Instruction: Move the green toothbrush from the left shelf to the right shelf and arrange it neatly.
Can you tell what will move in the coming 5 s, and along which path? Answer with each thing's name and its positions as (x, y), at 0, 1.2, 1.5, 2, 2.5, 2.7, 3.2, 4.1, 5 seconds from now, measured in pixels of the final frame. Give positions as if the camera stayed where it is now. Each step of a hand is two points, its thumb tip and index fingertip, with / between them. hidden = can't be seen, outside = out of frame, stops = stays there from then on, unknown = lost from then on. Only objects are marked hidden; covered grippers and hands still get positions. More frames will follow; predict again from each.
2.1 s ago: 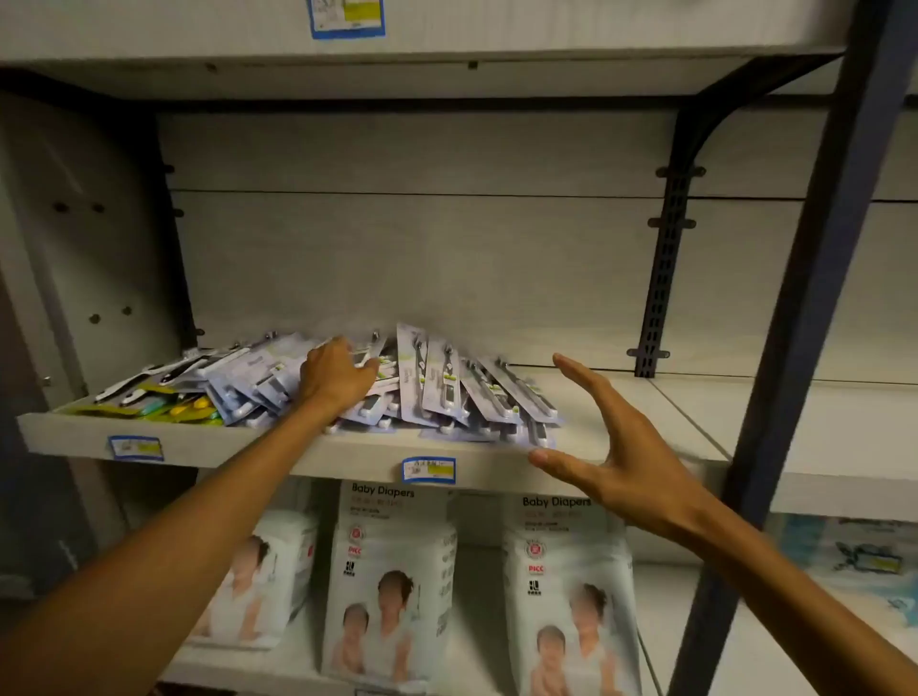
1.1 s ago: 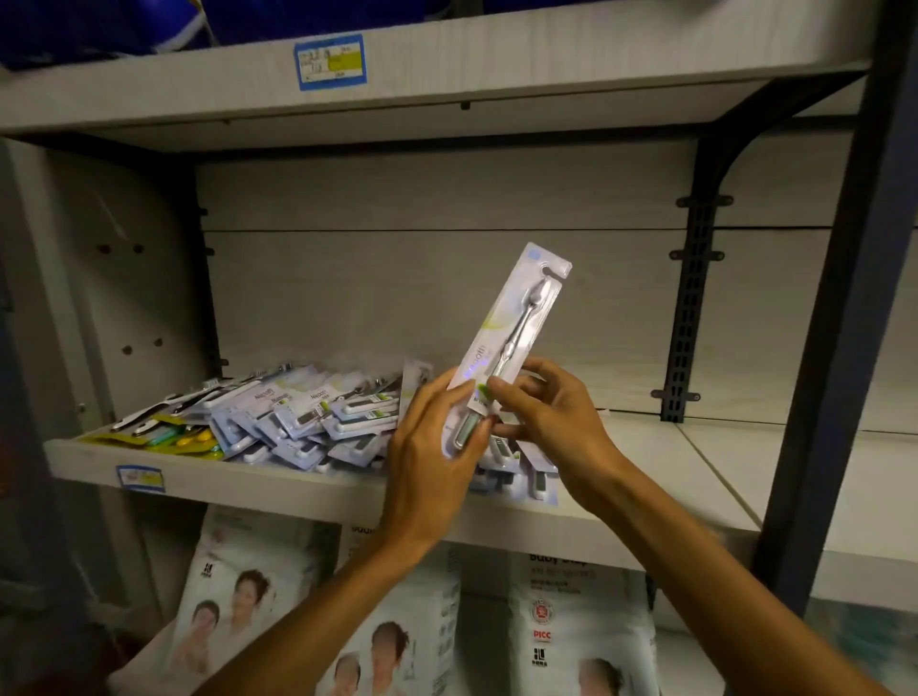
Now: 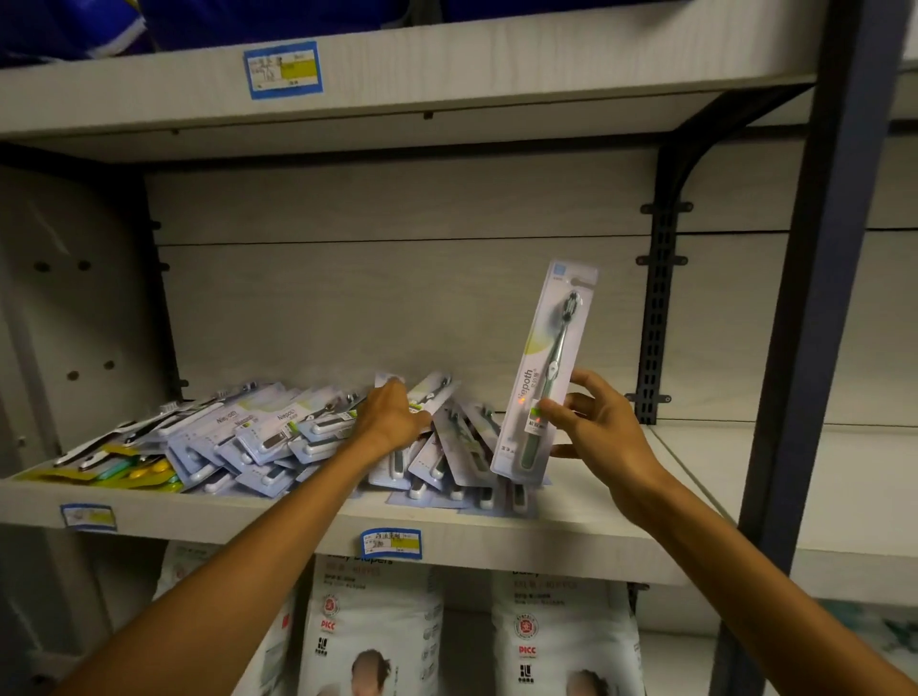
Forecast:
green toothbrush pack: (546, 372) outside outside outside outside outside outside outside outside
green toothbrush pack: (390, 419) (834, 340) outside outside outside outside outside outside outside
left hand: (425, 413)/(404, 404) (813, 474)/(761, 397) outside outside outside outside outside outside outside
right hand: (543, 401)/(552, 368) outside outside outside outside outside outside outside outside

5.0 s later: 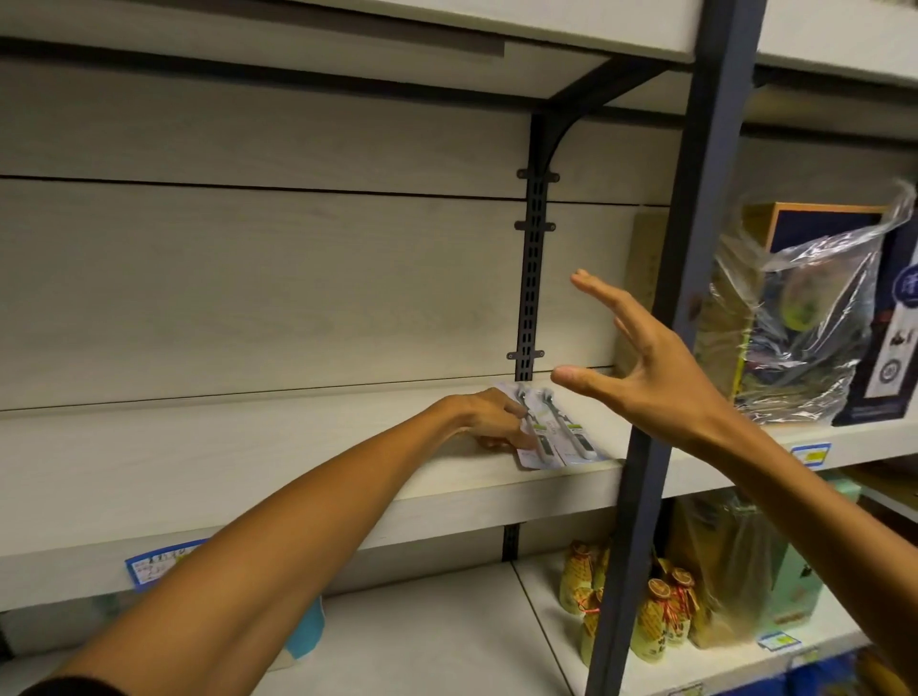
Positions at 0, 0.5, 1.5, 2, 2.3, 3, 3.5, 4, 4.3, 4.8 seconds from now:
left hand: (529, 438)/(526, 428) (532, 414)/(513, 369) unknown
right hand: (550, 368)/(575, 270) (515, 362)/(538, 267) outside unknown

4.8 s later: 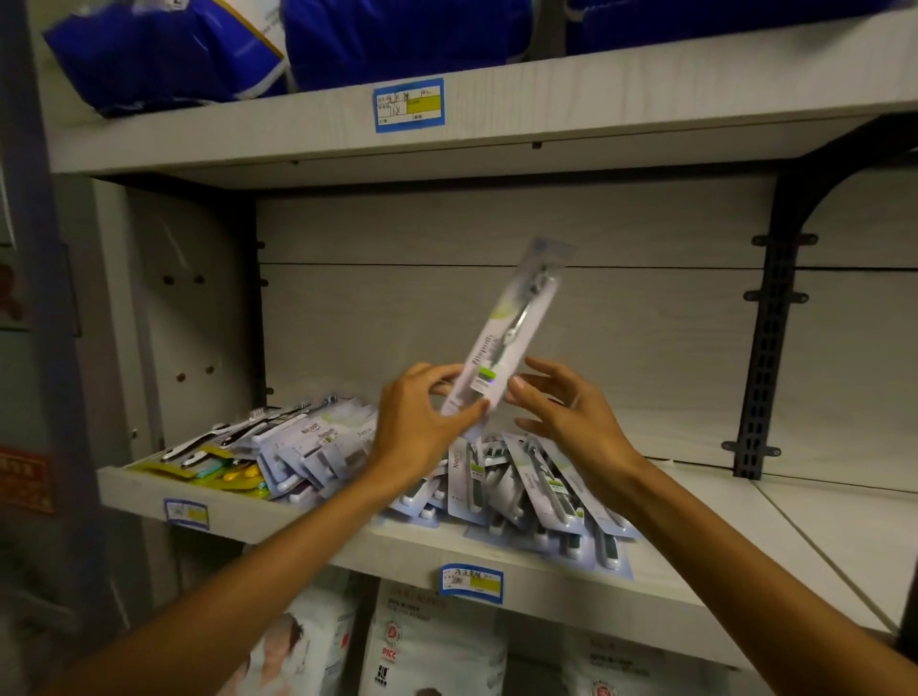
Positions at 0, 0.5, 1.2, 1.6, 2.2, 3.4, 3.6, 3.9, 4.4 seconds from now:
green toothbrush pack: (505, 337) (591, 354) (627, 370) (638, 372) (783, 355) outside outside outside outside
green toothbrush pack: (468, 471) (467, 463) (448, 458) (478, 385) (609, 351) outside outside outside outside
left hand: (486, 403)/(467, 360) (491, 426)/(467, 426) (481, 444)/(457, 422) (501, 402)/(471, 367) (621, 403)/(593, 346) outside outside outside outside
right hand: (510, 385)/(520, 358) (580, 387)/(586, 371) (618, 409)/(623, 383) (632, 411)/(639, 383) (787, 425)/(798, 383) unknown

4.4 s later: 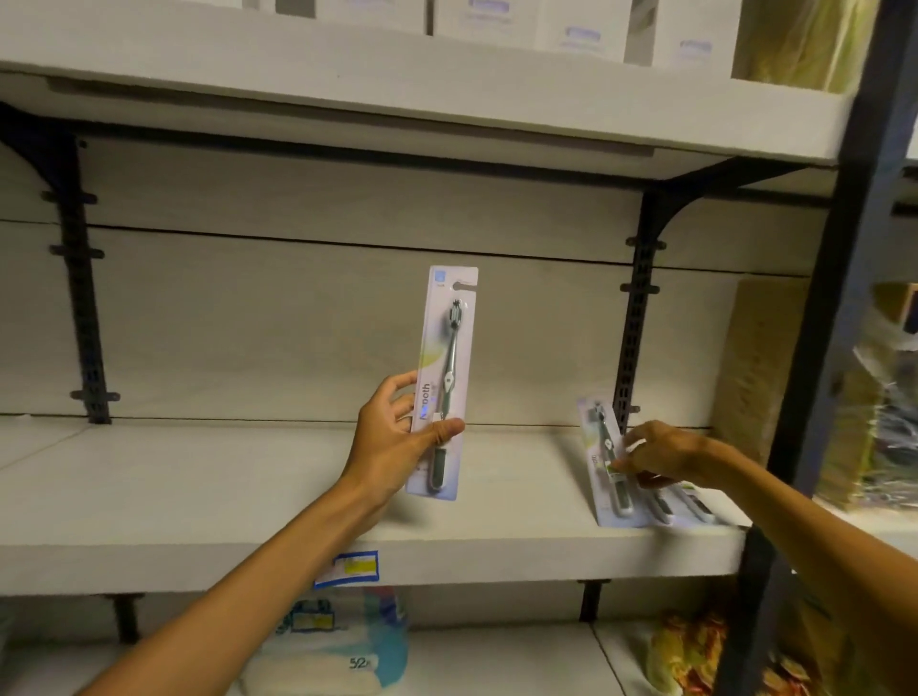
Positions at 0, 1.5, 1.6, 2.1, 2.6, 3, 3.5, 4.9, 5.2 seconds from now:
green toothbrush pack: (608, 461) (611, 484) (611, 484) (611, 484) (611, 484) hidden hidden hidden hidden
green toothbrush pack: (443, 382) (590, 478) (591, 480) (593, 487) (593, 487) hidden hidden hidden hidden
left hand: (462, 425)/(429, 378) (594, 482)/(582, 477) (592, 478)/(581, 481) (607, 464)/(567, 422) (446, 414)/(389, 308) outside unknown
right hand: (615, 467)/(619, 461) (681, 393)/(685, 313) (682, 397)/(686, 317) (664, 415)/(670, 319) (468, 412)/(490, 293) outside/(42, 261) unknown

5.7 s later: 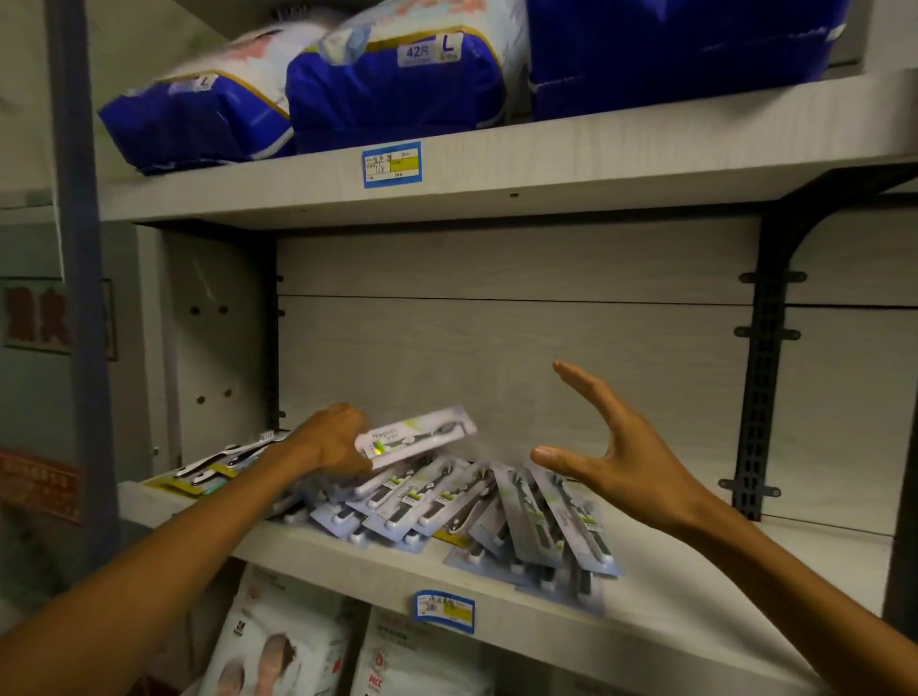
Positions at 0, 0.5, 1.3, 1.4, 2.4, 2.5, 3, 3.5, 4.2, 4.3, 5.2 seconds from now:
green toothbrush pack: (415, 436) (526, 374) (609, 403) (613, 404) (617, 423) (622, 419) (726, 407) outside hidden hidden outside
green toothbrush pack: hidden (364, 463) (383, 463) (383, 464) (420, 401) (429, 405) (550, 376) outside hidden hidden outside
left hand: (372, 464)/(367, 436) (516, 450)/(488, 415) (395, 466)/(381, 451) (390, 471)/(380, 454) (434, 447)/(412, 409) (448, 451)/(428, 411) (555, 461)/(528, 388) outside unknown
right hand: (535, 454)/(557, 355) (502, 421)/(506, 394) (591, 438)/(595, 407) (594, 440)/(599, 406) (597, 464)/(602, 425) (602, 464)/(606, 427) (723, 476)/(723, 435) outside unknown

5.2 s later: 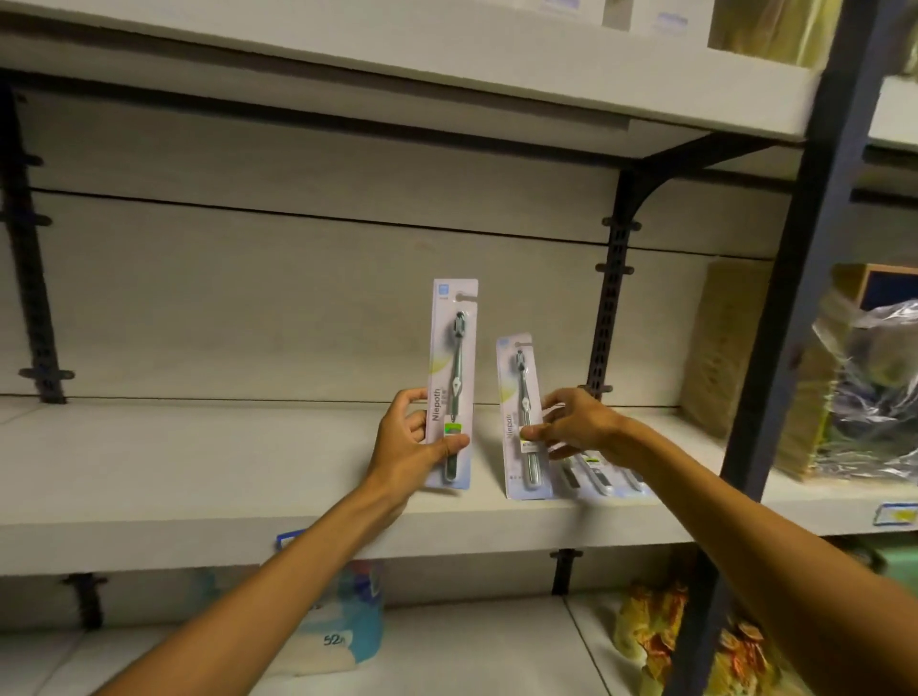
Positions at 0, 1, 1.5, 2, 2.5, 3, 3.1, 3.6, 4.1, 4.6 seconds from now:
green toothbrush pack: (524, 418) (544, 458) (544, 458) (544, 458) (544, 458) (544, 458) (544, 458) hidden hidden hidden
green toothbrush pack: (452, 383) (455, 403) (505, 435) (505, 457) (518, 458) (518, 458) (518, 458) hidden hidden hidden
left hand: (467, 441)/(439, 397) (465, 447)/(440, 409) (512, 465)/(486, 412) (505, 463)/(500, 450) (532, 448)/(509, 408) (445, 377)/(394, 282) (391, 375)/(338, 266) outside unknown
right hand: (524, 433)/(532, 417) (534, 415)/(534, 383) (604, 366)/(607, 323) (630, 370)/(620, 328) (610, 374)/(601, 325) (490, 372)/(512, 277) (446, 373)/(471, 267) outside outside outside

